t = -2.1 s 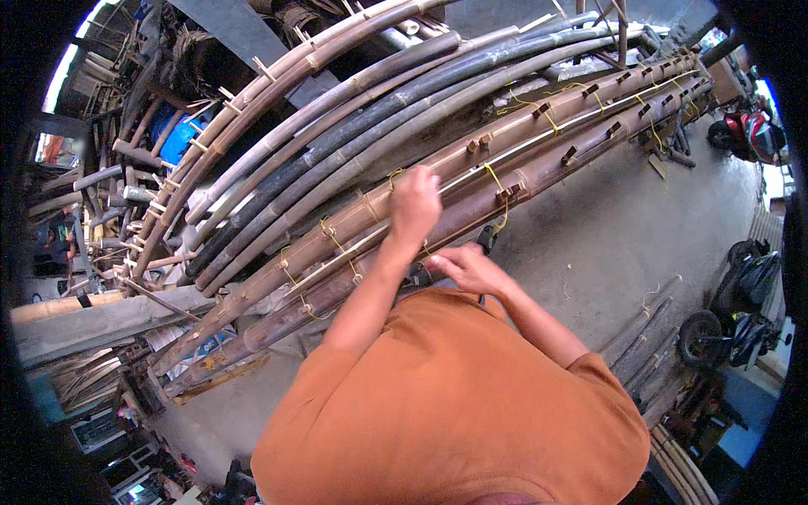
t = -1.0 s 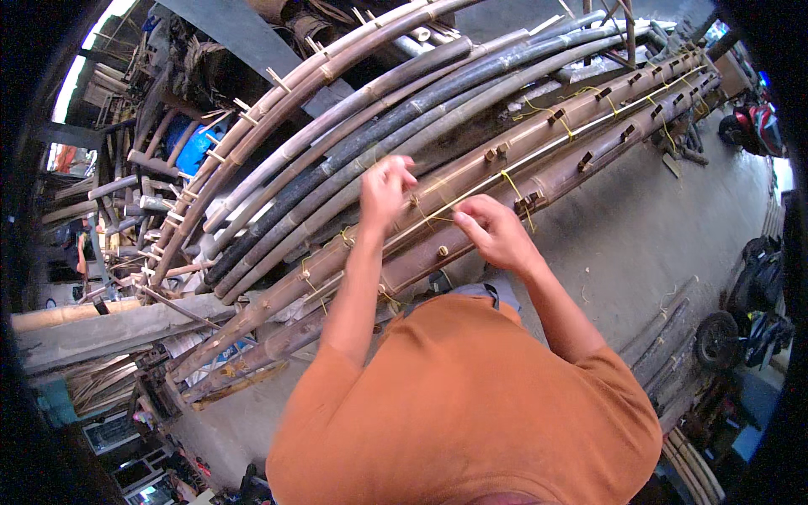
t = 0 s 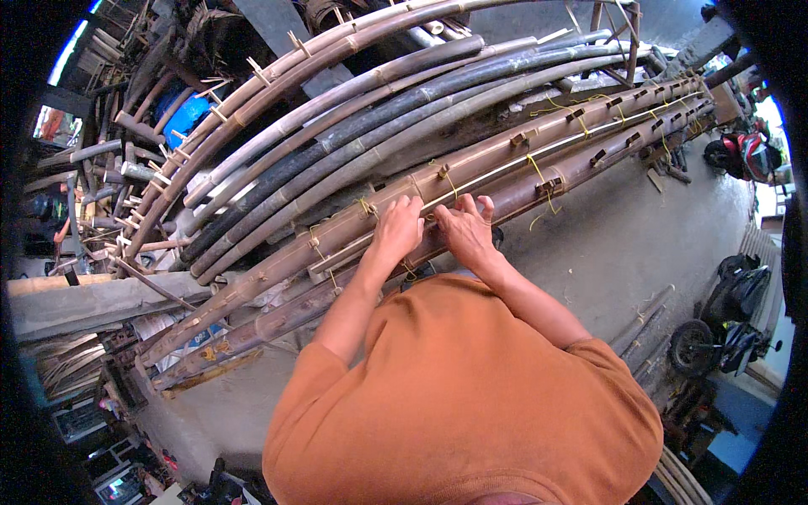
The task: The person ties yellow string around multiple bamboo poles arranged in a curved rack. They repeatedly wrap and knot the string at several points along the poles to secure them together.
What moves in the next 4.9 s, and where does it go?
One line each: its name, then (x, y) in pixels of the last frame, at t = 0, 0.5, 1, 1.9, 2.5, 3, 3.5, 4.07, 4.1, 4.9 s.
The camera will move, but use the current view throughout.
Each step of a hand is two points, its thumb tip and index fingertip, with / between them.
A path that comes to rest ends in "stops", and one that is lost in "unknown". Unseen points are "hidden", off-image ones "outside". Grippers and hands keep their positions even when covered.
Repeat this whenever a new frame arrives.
yellow string: (453, 192) (454, 193) (455, 193) (454, 192) (464, 198) (482, 209) (468, 193) (452, 203) (455, 206) (443, 195)
left hand: (421, 221)/(416, 209) (425, 220)/(417, 210) (429, 210)/(423, 212) (423, 209)/(422, 214) (424, 225)/(419, 212) (422, 222)/(418, 210) (422, 220)/(418, 209) (450, 241)/(458, 220) (451, 243)/(459, 225) (425, 212)/(427, 203)
right hand: (448, 222)/(442, 218) (445, 214)/(448, 215) (447, 221)/(448, 222) (437, 221)/(432, 217) (504, 231)/(504, 223) (546, 245)/(541, 243) (449, 234)/(445, 229) (461, 215)/(455, 217) (470, 215)/(463, 215) (441, 224)/(434, 225)

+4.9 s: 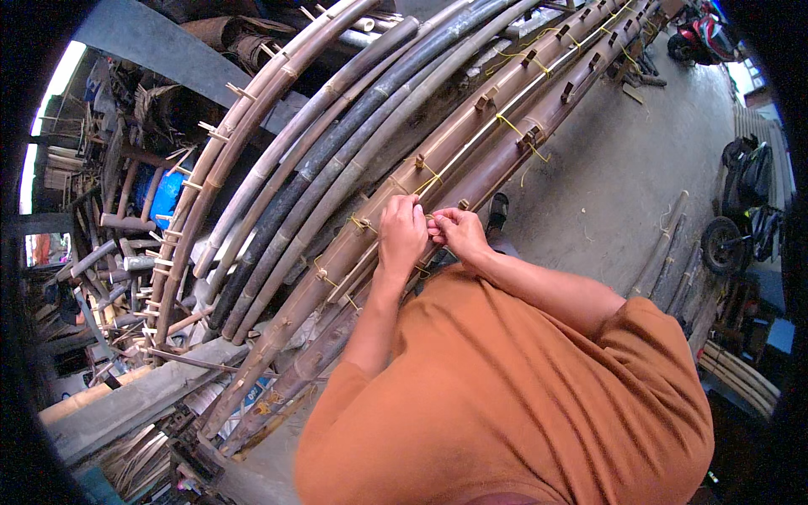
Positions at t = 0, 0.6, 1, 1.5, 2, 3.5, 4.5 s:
left hand: (418, 207)/(417, 198) (412, 202)/(415, 198) (414, 202)/(414, 207) (413, 203)/(415, 212) (413, 207)/(412, 210) (439, 193)/(431, 188) (434, 181)/(433, 182)
right hand: (439, 213)/(433, 215) (433, 206)/(429, 213) (431, 204)/(426, 211) (429, 209)/(422, 214) (421, 214)/(419, 215) (474, 183)/(481, 180) (398, 176)/(376, 180)

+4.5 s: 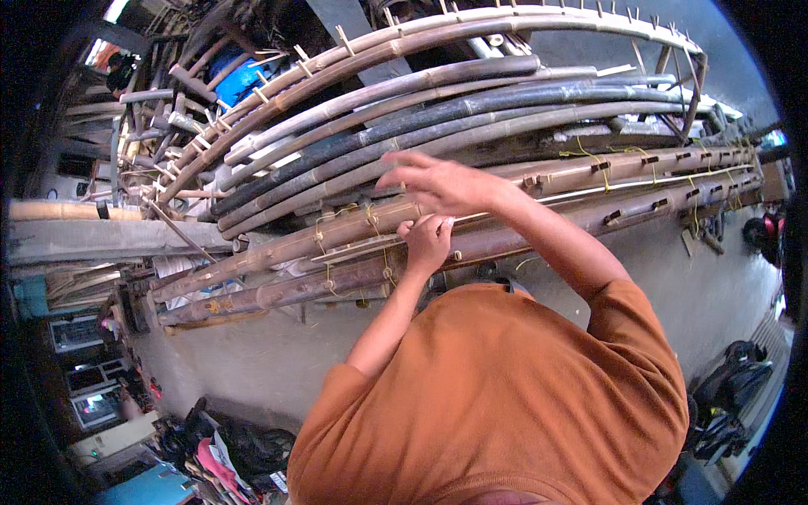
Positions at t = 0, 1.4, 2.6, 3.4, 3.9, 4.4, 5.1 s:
yellow string: (439, 215) (457, 182) (445, 217) (442, 218) (445, 218) (436, 205) (468, 180)
left hand: (451, 219)/(450, 219) (457, 217)/(456, 215) (452, 232)/(450, 220) (375, 145)/(374, 158) (409, 180)/(408, 190) (427, 182)/(428, 200) (445, 214)/(443, 207)
right hand: (417, 203)/(399, 195) (461, 213)/(468, 209) (459, 218)/(465, 223) (471, 249)/(493, 257) (489, 224)/(491, 227) (451, 229)/(444, 214) (453, 207)/(448, 206)

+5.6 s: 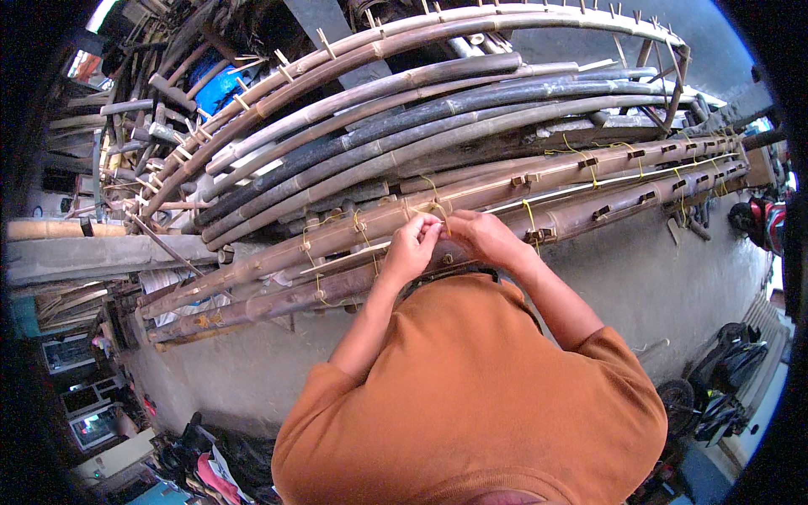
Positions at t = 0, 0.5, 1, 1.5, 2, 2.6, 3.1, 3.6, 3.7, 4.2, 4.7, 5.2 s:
yellow string: (439, 206) (442, 213) (439, 228) (435, 204) (464, 188) (436, 206) (433, 228) (432, 218) (432, 211) (434, 213) (431, 222) (430, 214)
left hand: (437, 225)/(436, 223) (445, 243)/(440, 222) (376, 193)/(377, 203) (429, 201)/(432, 213) (428, 206)/(441, 216) (433, 231)/(433, 222) (424, 225)/(428, 231) (419, 208)/(424, 208) (415, 194)/(422, 193) (438, 236)/(436, 224) (426, 225)/(427, 222) (410, 179)/(414, 192)
right hand: (452, 234)/(449, 227) (447, 224)/(450, 226) (483, 243)/(493, 251) (477, 202)/(467, 185) (458, 207)/(453, 207) (442, 224)/(443, 219) (443, 228)/(446, 223) (444, 225)/(446, 222) (452, 216)/(451, 215) (443, 225)/(445, 221) (443, 231)/(442, 222) (437, 227)/(442, 222)

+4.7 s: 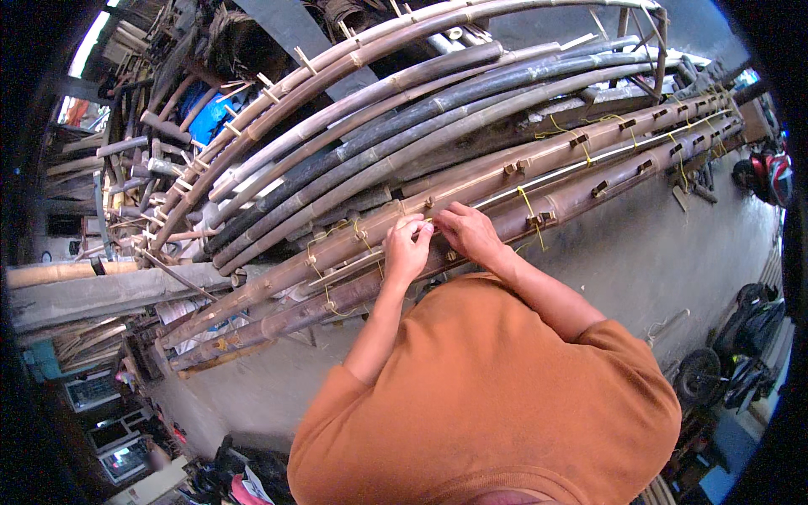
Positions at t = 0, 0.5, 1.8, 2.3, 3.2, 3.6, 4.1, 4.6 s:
yellow string: (367, 245) (367, 245) (371, 279) (330, 283) (355, 277) (350, 269) stops
left hand: (425, 224)/(426, 221) (401, 182)/(407, 194) (381, 258)/(374, 249) (387, 250)/(384, 243) (358, 209)/(355, 203) (360, 264)/(362, 254) (364, 247)/(374, 239) (359, 227)/(362, 237)
right hand: (443, 229)/(441, 219) (437, 225)/(441, 220) (402, 283)/(397, 293) (337, 228)/(359, 214) (374, 309)/(368, 302) (380, 271)/(378, 269) (382, 260)/(379, 252) (379, 276)/(376, 261)

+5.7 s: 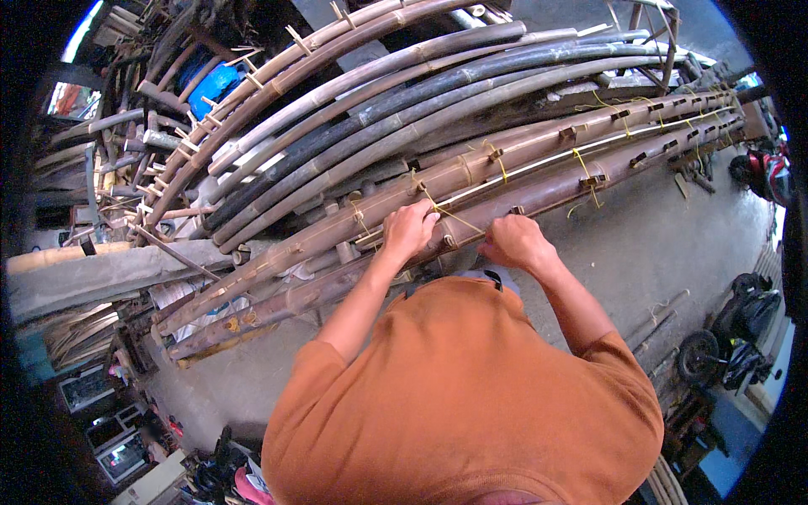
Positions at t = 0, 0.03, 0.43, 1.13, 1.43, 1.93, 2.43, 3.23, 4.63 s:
yellow string: (451, 216) (452, 219) (426, 193) (430, 196) (439, 200) (439, 196) (440, 203) (436, 206) (422, 176)
left hand: (437, 214)/(431, 210) (437, 215)/(431, 211) (436, 214)/(427, 208) (437, 205)/(436, 209) (439, 210)/(441, 210) (439, 206)/(439, 207) (440, 220)/(439, 212) (390, 180)/(392, 199) (437, 205)/(435, 201)
right hand: (475, 237)/(487, 234) (471, 237)/(482, 236) (442, 145)/(458, 175) (433, 151)/(431, 160) (442, 125)/(451, 157) (443, 192)/(452, 190) (457, 204)/(458, 196) (477, 212)/(487, 223) (445, 199)/(451, 194)

